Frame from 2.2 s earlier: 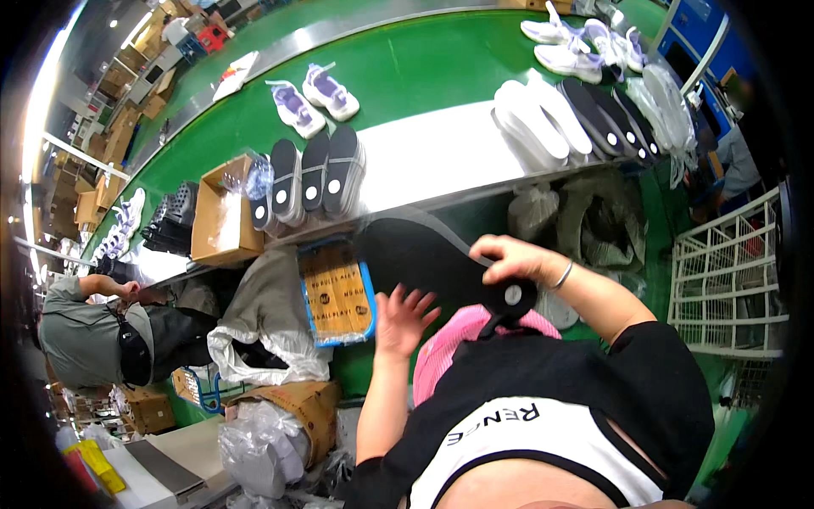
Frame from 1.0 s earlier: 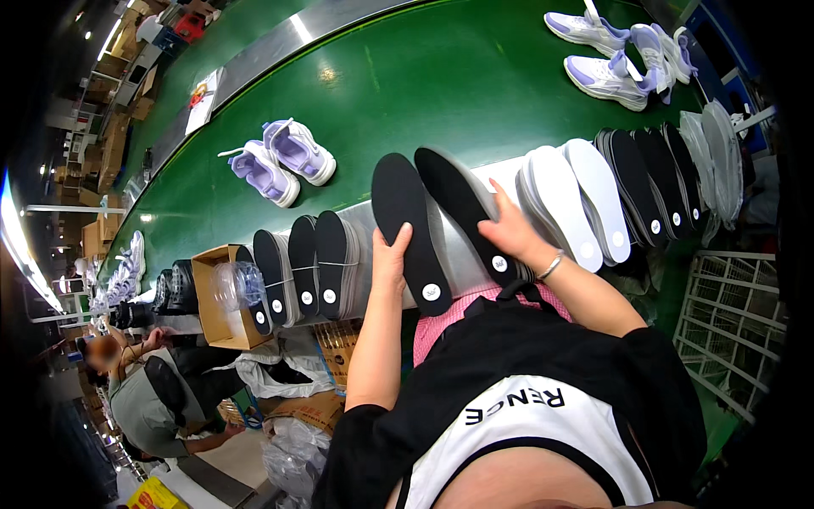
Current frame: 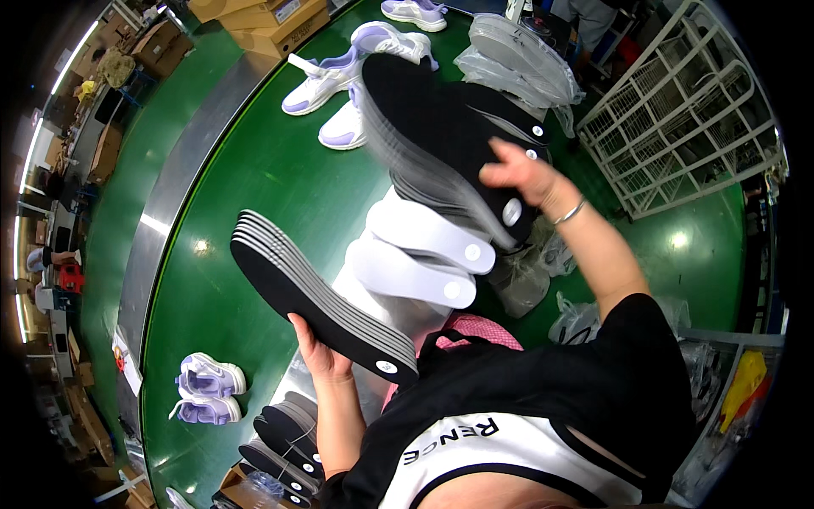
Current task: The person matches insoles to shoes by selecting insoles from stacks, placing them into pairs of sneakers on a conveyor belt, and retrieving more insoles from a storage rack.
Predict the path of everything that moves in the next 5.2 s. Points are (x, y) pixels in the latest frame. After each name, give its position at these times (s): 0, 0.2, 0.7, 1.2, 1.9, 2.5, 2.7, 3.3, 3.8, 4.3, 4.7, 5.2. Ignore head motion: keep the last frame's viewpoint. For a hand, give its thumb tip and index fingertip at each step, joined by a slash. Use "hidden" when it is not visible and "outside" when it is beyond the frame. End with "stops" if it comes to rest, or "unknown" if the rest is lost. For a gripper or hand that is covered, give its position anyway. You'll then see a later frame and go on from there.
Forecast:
stack of black insoles: (441, 146) (515, 102) (498, 104) (497, 103) (492, 97) (500, 93) (510, 81) stops
stack of black insoles: (318, 299) (341, 281) (359, 258) (378, 231) (390, 217) (415, 178) (446, 128) (499, 111) (497, 114) (494, 108) (499, 103) (499, 103)
left hand: (286, 319)/(315, 289) (304, 303)/(331, 279) (328, 290)/(348, 267) (349, 258)/(371, 237) (364, 244)/(381, 228) (385, 200)/(400, 194) (425, 151)/(437, 148) (500, 184)/(486, 157) unknown
right hand: (482, 176)/(464, 151) (536, 107)/(524, 99) (512, 106)/(514, 91) (525, 130)/(522, 91) (521, 121)/(510, 89) (525, 117)/(519, 86) (505, 120)/(479, 96) (512, 123)/(506, 104) (508, 125)/(508, 113) (502, 131)/(499, 106) (518, 109)/(510, 82) (519, 97)/(513, 77)

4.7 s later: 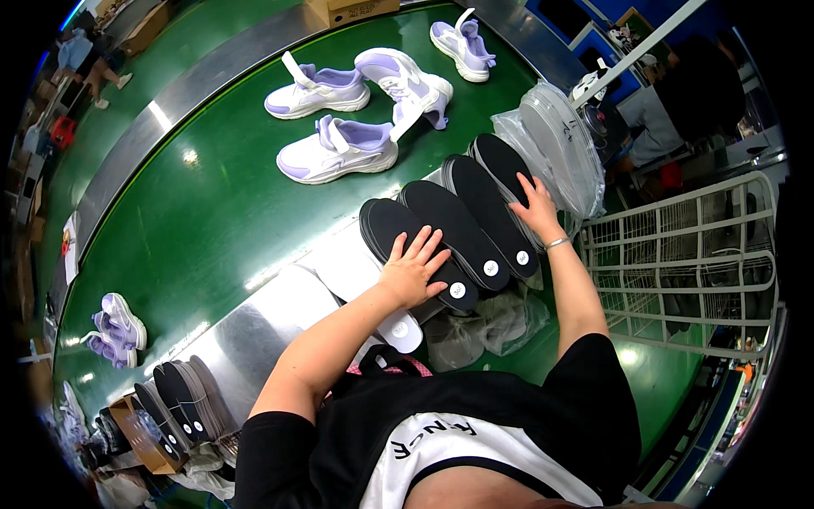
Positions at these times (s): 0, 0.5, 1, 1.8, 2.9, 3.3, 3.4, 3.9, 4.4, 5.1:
white and lavender sneaker: (337, 151) (337, 151) (333, 152) (310, 161) (165, 258) (243, 330) (241, 336) (241, 338) (240, 338) (241, 332)
white and lavender sneaker: (317, 93) (317, 93) (317, 93) (317, 93) (180, 206) (263, 289) (260, 307) (269, 296) stops
white insole: hidden hidden hidden hidden hidden hidden hidden (323, 301) (277, 377) hidden
right hand: (513, 207)/(521, 174) (522, 196)/(528, 170) (388, 156)/(378, 141) (356, 156)/(358, 135) (201, 239)/(208, 225) (274, 342)/(283, 329) (281, 333)/(285, 325) (355, 290)/(364, 272) (278, 360)/(280, 356) (276, 357)/(282, 351)

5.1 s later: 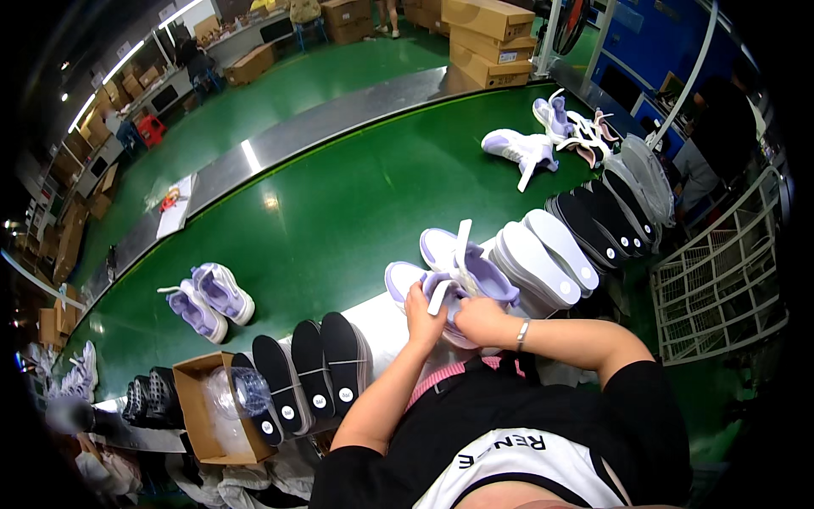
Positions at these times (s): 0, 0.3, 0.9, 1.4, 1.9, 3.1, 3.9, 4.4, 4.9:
white and lavender sneaker: (430, 302) (431, 305) (434, 307) (435, 308) (402, 302) stops
white and lavender sneaker: (468, 267) (468, 267) (468, 267) (468, 267) (468, 267) (464, 293) stops
white insole: hidden hidden hidden hidden (559, 243) (496, 301) hidden hidden (479, 299)
left hand: (440, 300)/(423, 284) (441, 303)/(424, 286) (440, 302)/(425, 285) (433, 304)/(429, 286) (381, 299)/(362, 273) (459, 273)/(447, 270) (465, 276)/(451, 269) (465, 271)/(450, 264) (456, 275)/(442, 268)
right hand: (461, 327)/(466, 324) (444, 317)/(440, 310) (455, 326)/(449, 318) (471, 346)/(470, 343) (541, 254)/(540, 244) (508, 330)/(508, 305) (483, 302)/(483, 301) (485, 305)/(490, 305) (501, 312)/(494, 307)

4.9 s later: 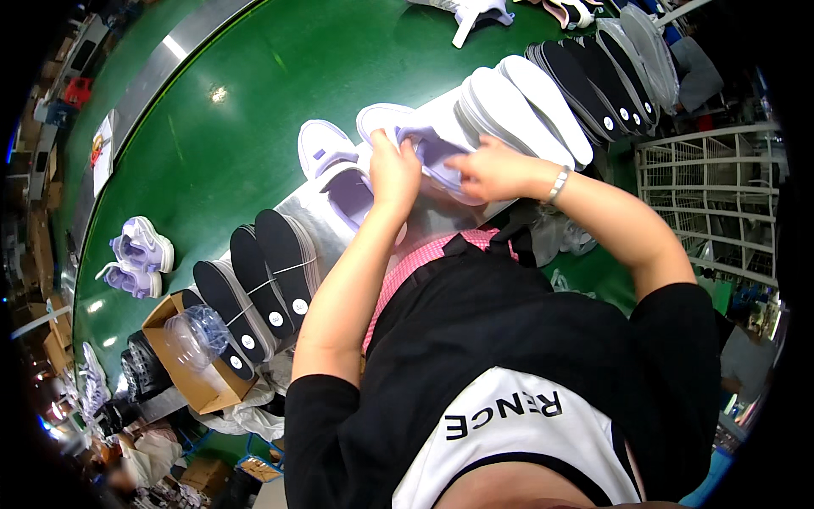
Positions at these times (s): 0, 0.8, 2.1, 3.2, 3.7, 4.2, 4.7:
white and lavender sneaker: (420, 153) (422, 153) (251, 110) stops
white and lavender sneaker: (468, 9) (468, 9) outside (345, 94) (402, 166) (403, 166) (393, 173)
white and lavender sneaker: outside outside outside (378, 29) (434, 120) stops
white insole: (441, 163) (266, 97) (266, 97) (266, 97) (266, 97) hidden hidden
white insole: hidden hidden hidden hidden hidden (518, 89) (449, 193)
left hand: (405, 140)/(386, 132) (419, 140)/(391, 123) (405, 178)/(393, 159) (424, 131)/(354, 124) (411, 171)/(386, 153) (386, 138)/(384, 139) (398, 134)/(389, 135)
right hand: (469, 185)/(460, 178) (476, 201)/(476, 198) (497, 17)/outside (421, 78)/(435, 72) (497, 144)/(503, 135) (527, 112)/(538, 99) (437, 178)/(437, 171)

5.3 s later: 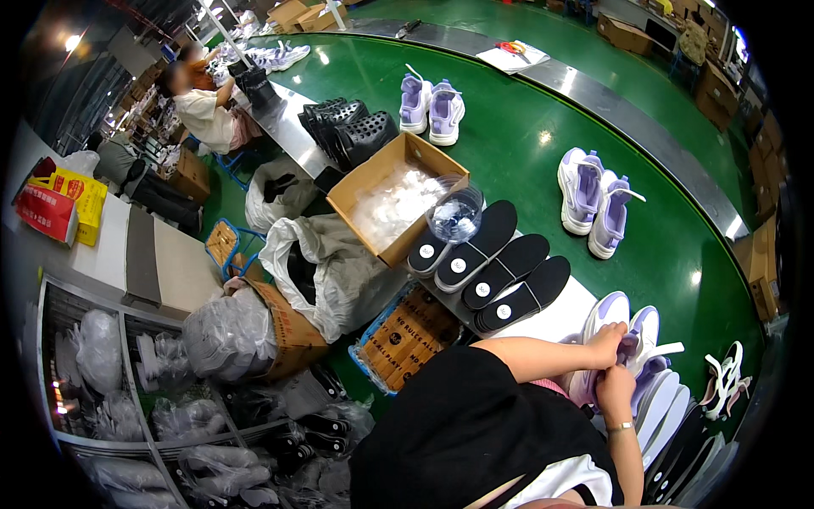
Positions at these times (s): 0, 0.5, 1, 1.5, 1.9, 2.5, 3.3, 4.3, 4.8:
white and lavender sneaker: (600, 346) (600, 347) (596, 347) (599, 344) (604, 328) stops
white and lavender sneaker: (646, 356) (646, 356) (646, 356) (646, 356) (646, 356) (631, 379) (618, 374) stops
white insole: (600, 378) (600, 372) (601, 366) (603, 361) (607, 355) (612, 345) stops
white insole: hidden hidden hidden hidden (668, 423) (630, 434) (622, 401) (616, 396) (613, 394)
left hand: (613, 350)/(624, 331) (605, 350)/(616, 334) (600, 348)/(610, 333) (602, 339)/(614, 326) (631, 369)/(656, 345) (644, 364)/(643, 356) (636, 367)/(637, 357) stops
right hand: (606, 376)/(607, 377) (590, 378)/(588, 377) (585, 396)/(586, 396) (583, 390)/(584, 381) (651, 433)/(660, 435) (634, 425)/(623, 428) (609, 427)/(622, 418) (606, 400)/(605, 400) (593, 419)/(592, 418)

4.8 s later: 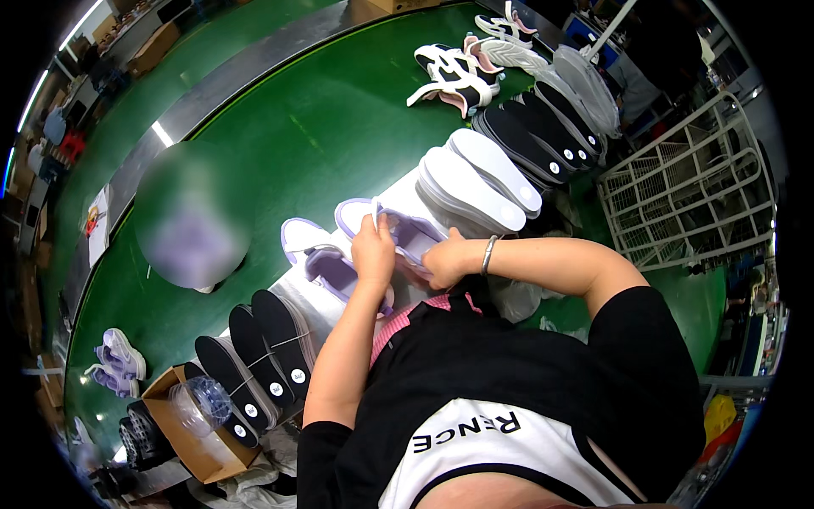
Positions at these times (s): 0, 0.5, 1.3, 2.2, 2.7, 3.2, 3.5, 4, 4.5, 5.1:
white and lavender sneaker: (328, 262) (328, 262) (328, 262) (324, 238) (240, 212) hidden hidden hidden hidden hidden
white and lavender sneaker: (394, 238) (399, 240) (392, 240) (373, 231) (282, 183) (286, 180) (286, 180) hidden hidden hidden
stack of white insoles: (468, 192) (468, 192) (468, 192) (468, 192) (468, 192) (452, 199) (448, 208) (490, 213) (591, 313) (643, 429)
stack of white insoles: (496, 172) (496, 172) (496, 172) (496, 172) (496, 170) (481, 186) (472, 203) (509, 225) (608, 364) (618, 469)
left hand: (386, 216)/(381, 222) (395, 214)/(399, 228) (299, 294)/(300, 289) (379, 252)/(349, 237) (307, 186)/(296, 180) (440, 199)/(436, 208) (433, 206)/(437, 211) (482, 221)/(480, 228) (590, 303)/(579, 309) (652, 421)/(638, 427)
right hand: (440, 275)/(441, 272) (413, 223)/(412, 238) (426, 280)/(420, 262) (410, 289)/(401, 272) (521, 182)/(528, 176) (490, 197)/(487, 193) (484, 211)/(479, 210) (509, 239)/(511, 236) (604, 369)/(596, 361) (612, 474)/(604, 471)

